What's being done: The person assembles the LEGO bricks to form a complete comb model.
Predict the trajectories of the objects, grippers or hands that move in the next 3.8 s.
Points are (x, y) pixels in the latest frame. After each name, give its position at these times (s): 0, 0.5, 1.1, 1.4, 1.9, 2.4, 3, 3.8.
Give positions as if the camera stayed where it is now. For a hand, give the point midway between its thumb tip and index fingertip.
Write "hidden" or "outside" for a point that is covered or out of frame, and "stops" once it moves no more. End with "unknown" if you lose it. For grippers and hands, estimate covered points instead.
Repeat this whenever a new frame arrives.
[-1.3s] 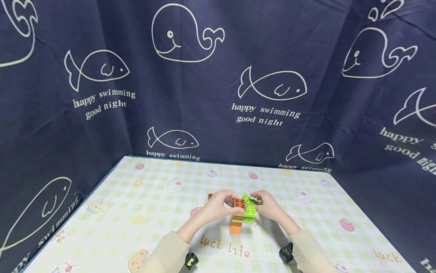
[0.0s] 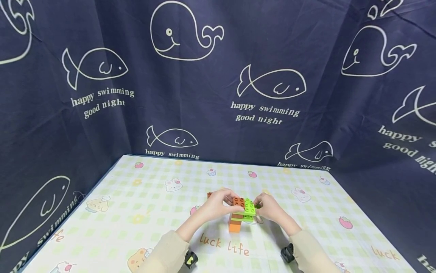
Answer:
lime green flat LEGO plate: (250, 202) (253, 205) (254, 202) (258, 198) (258, 196) (256, 194) (252, 195) (246, 198)
right hand: (259, 212) (260, 211) (259, 206) (260, 200) (259, 197) (255, 194) (250, 194) (247, 199)

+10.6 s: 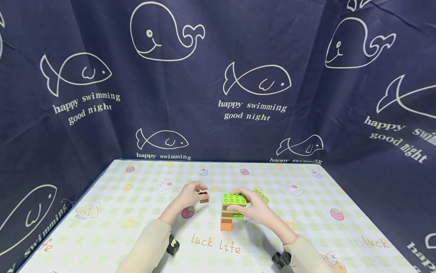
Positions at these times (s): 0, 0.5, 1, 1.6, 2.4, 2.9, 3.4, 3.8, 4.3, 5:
brown square LEGO brick: (204, 197) (203, 197) (203, 197) (203, 198) (207, 194) (208, 191) (212, 188) (215, 187) (220, 186) (225, 191)
left hand: (211, 193) (209, 197) (208, 197) (208, 200) (211, 194) (211, 191) (216, 188) (219, 187) (223, 186) (229, 191)

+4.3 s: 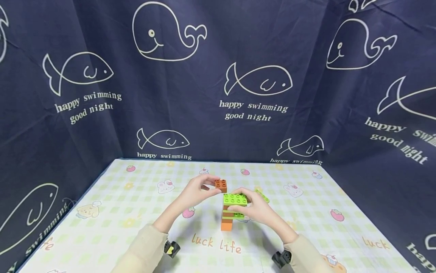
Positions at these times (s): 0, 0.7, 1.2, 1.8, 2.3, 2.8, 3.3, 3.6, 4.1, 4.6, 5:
brown square LEGO brick: (221, 186) (226, 191) (229, 193) stops
left hand: (224, 185) (230, 191) (232, 194) (235, 196) stops

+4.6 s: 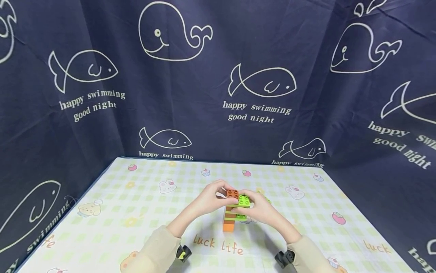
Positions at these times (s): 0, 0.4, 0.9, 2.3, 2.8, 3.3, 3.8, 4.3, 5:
right hand: (236, 204) (240, 205) (245, 206) (258, 197) (260, 194) (263, 192) (266, 197) (267, 201) (264, 206)

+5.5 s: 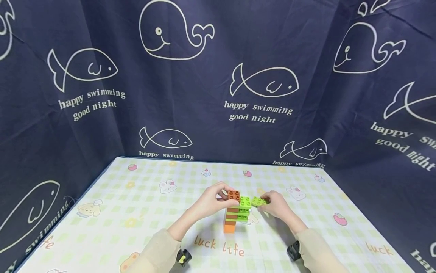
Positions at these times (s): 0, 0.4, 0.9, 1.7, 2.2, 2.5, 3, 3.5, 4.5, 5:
lime green flat LEGO plate: (258, 202) (261, 196) (260, 189) (255, 184) (249, 185) (246, 186) (243, 190) (241, 193) stops
right hand: (264, 204) (264, 197) (262, 189) (257, 186) (251, 186) (248, 187) (244, 191) (242, 194) stops

